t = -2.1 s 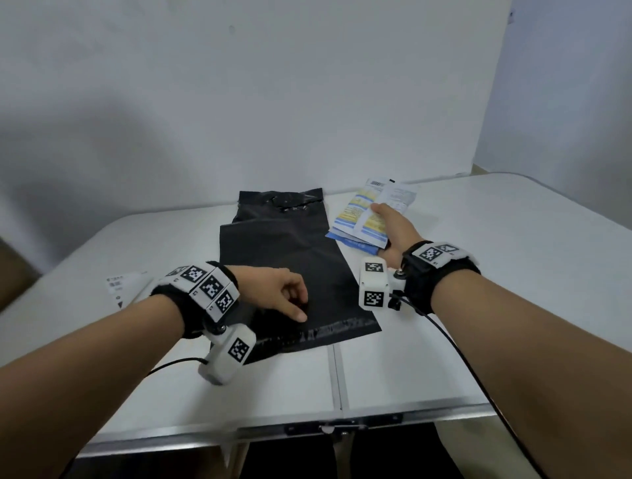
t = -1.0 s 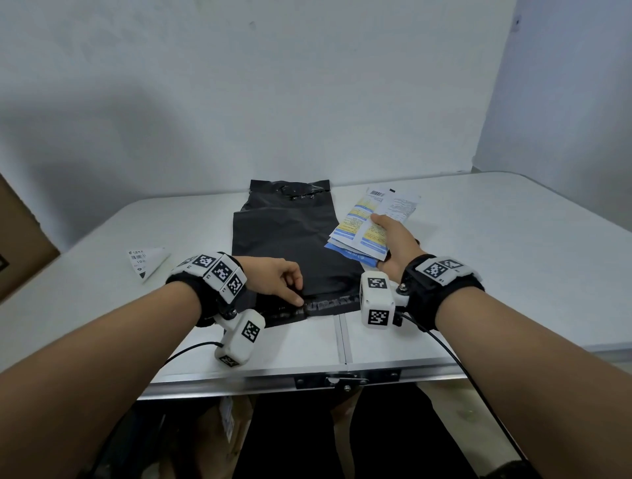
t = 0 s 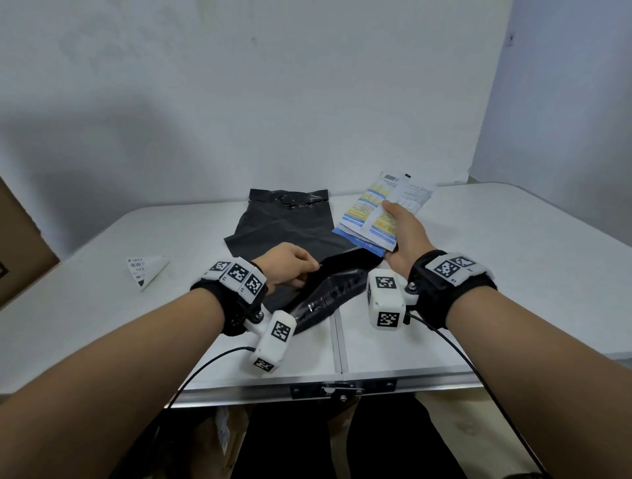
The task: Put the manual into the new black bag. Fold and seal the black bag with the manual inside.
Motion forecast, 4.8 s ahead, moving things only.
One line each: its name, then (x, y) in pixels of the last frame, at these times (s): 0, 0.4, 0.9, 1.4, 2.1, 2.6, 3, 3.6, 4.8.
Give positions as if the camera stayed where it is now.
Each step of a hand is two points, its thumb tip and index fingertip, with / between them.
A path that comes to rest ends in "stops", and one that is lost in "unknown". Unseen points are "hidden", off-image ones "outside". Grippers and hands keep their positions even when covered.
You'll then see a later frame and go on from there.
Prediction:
blue, yellow and white manual: (382, 214) (380, 234) (376, 275) (363, 266) hidden hidden hidden hidden hidden
black plastic mailer bag: (296, 265) (307, 263) (315, 260) (319, 265) (332, 260) (330, 265) (329, 257) (298, 147) (366, 246)
left hand: (315, 265)/(316, 270) (336, 246)/(337, 253) (341, 218)/(337, 223) (357, 237)/(354, 239) (321, 223)/(327, 240) (328, 286)/(319, 324) (318, 275)/(319, 282) (223, 78)/(221, 80) (307, 271)/(310, 272)
right hand: (379, 204)/(379, 205) (373, 226)/(369, 230) (373, 268)/(374, 280) (352, 253)/(351, 263) (382, 250)/(383, 260) (414, 245)/(424, 251) (401, 228)/(403, 231) (373, 43)/(382, 55) (432, 253)/(436, 254)

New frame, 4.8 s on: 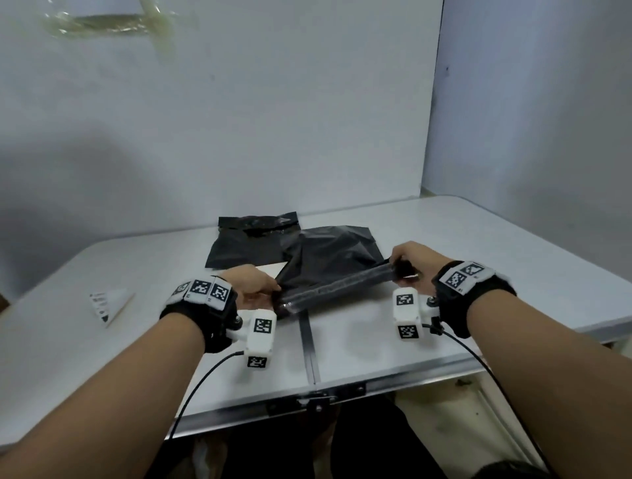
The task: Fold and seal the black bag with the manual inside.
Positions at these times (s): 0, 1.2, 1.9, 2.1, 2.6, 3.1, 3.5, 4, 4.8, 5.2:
black plastic mailer bag: (330, 261) (335, 269) (335, 266) (335, 266) (335, 265) (335, 266) (336, 266) (341, 270) (328, 274) (329, 271)
clear adhesive liner strip: hidden hidden hidden hidden hidden hidden hidden (354, 292) (326, 327) (258, 263)
left hand: (276, 289)/(279, 289) (410, 301)/(407, 295) (403, 297)/(402, 296) (406, 297)/(405, 291) (409, 299)/(410, 302) (409, 300)/(408, 300) (408, 298)/(407, 298) (350, 279)/(351, 282) (324, 321)/(316, 338) (246, 251)/(250, 259)
right hand: (389, 262)/(393, 263) (410, 292)/(403, 302) (404, 293)/(401, 299) (407, 291)/(400, 298) (409, 293)/(415, 296) (409, 294)/(407, 300) (406, 290)/(407, 297) (402, 300)/(412, 308) (337, 312)/(339, 316) (348, 309)/(357, 307)

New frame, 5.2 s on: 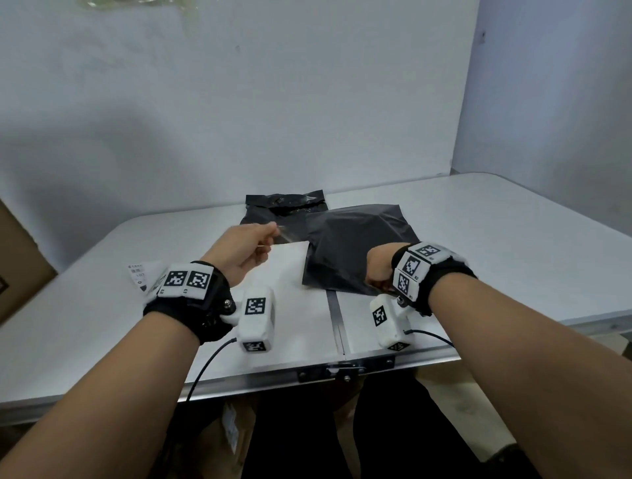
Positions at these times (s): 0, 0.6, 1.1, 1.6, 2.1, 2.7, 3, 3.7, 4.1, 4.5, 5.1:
black plastic mailer bag: (357, 247) (364, 259) (364, 259) (364, 259) (364, 259) (364, 259) (364, 259) (366, 260) (364, 262) (366, 261) (366, 256)
clear adhesive liner strip: (289, 236) (273, 221) (272, 205) (275, 202) (271, 207) (264, 211) (260, 218) stops
left hand: (276, 225)/(280, 233) (270, 216)/(270, 210) (267, 198)/(267, 190) (265, 202)/(267, 198) (263, 206)/(258, 209) (256, 219)/(251, 203) (249, 210)/(240, 196) (310, 263)/(305, 261) (304, 269)/(297, 260) (298, 286)/(318, 280) (304, 285)/(317, 281)
right hand: (377, 286)/(386, 283) (354, 244)/(357, 255) (367, 203)/(362, 216) (361, 200)/(357, 213) (354, 202)/(350, 215) (351, 206)/(347, 220) (347, 211)/(346, 224) (429, 247)/(429, 254) (425, 263)/(441, 268) (444, 273)/(433, 271) (449, 286)/(430, 274)

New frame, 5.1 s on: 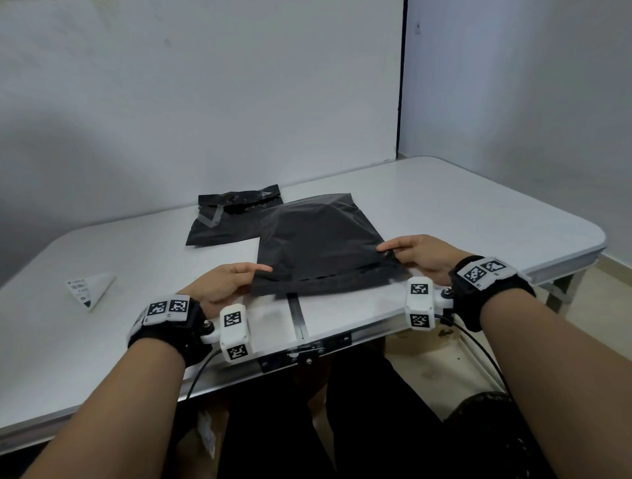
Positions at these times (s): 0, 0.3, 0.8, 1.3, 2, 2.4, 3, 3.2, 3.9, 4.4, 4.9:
black plastic mailer bag: (318, 243) (313, 229) (310, 229) (311, 231) (314, 234) (314, 234) (317, 235) (312, 232) (316, 227) (314, 234) (313, 235)
left hand: (260, 278)/(272, 272) (263, 264)/(250, 271) (261, 256)/(268, 256) (259, 247)/(268, 251) (264, 256)/(267, 267) (265, 260)/(261, 271) (267, 261)/(265, 270) (267, 262)/(264, 271) (276, 240)/(267, 249) (262, 258)/(254, 271) (261, 229)/(268, 227)
right hand: (396, 262)/(378, 254) (380, 242)/(386, 244) (374, 225)/(380, 229) (374, 232)/(380, 240) (377, 240)/(384, 248) (376, 240)/(386, 246) (375, 220)/(367, 224) (324, 241)/(312, 242) (368, 246)/(353, 239) (367, 245)/(352, 239) (365, 241)/(350, 236)

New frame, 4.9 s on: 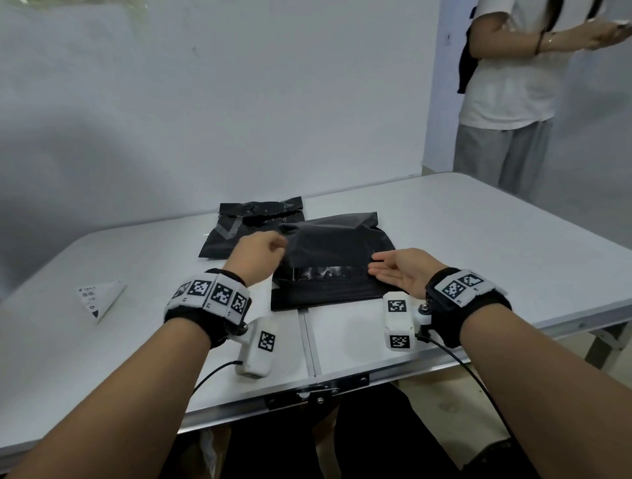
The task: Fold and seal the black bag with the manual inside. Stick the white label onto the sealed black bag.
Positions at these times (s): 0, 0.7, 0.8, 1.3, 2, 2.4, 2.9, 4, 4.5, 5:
black plastic mailer bag: (332, 259) (332, 261) (332, 261) (332, 256) (332, 261) (308, 254) (308, 254) (308, 254) (308, 254) (331, 255)
white barcode label: (99, 297) (99, 297) (99, 297) (99, 297) (99, 297) (99, 297) (98, 301) (192, 221) (272, 215) (380, 193)
left hand: (277, 248)/(284, 245) (305, 301)/(301, 282) (294, 303)/(289, 283) (321, 292)/(323, 279) (318, 299)/(324, 286) (230, 257)/(241, 256) (64, 294)/(53, 289) (168, 222)/(165, 222) (256, 206)/(256, 208) (280, 254)/(277, 246)
right hand: (387, 266)/(371, 258) (382, 265)/(367, 263) (382, 265)/(367, 263) (346, 275)/(347, 274) (367, 282)/(386, 280) (318, 236)/(322, 246) (225, 237)/(223, 246) (229, 215)/(229, 213) (293, 210)/(293, 215) (388, 210)/(383, 205)

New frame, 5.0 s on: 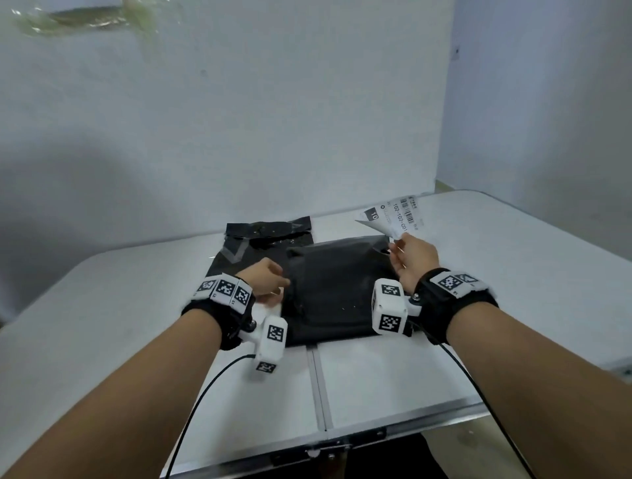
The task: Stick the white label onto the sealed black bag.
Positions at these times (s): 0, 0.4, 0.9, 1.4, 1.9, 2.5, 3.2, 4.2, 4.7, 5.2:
black plastic mailer bag: (342, 287) (365, 292) (372, 296) (373, 286) stops
white barcode label: (393, 217) (407, 208) (402, 215) (389, 224) (354, 242) (343, 260) (342, 263) (345, 269) (345, 272) (342, 275)
left hand: (287, 282)/(283, 273) (326, 312)/(332, 303) (354, 289)/(357, 267) (343, 282)/(350, 273) (336, 246)/(336, 248) (328, 262)/(326, 267) (327, 270)/(324, 275) (345, 287)/(360, 280) (345, 287)/(358, 277) (337, 266)/(347, 260)
right hand: (402, 237)/(397, 231) (416, 236)/(413, 229) (414, 238)/(410, 233) (405, 237)/(403, 237) (376, 240)/(375, 241) (362, 264)/(366, 262) (359, 270)/(366, 272) (369, 280)/(347, 280) (366, 279)/(359, 273) (351, 263)/(362, 281)

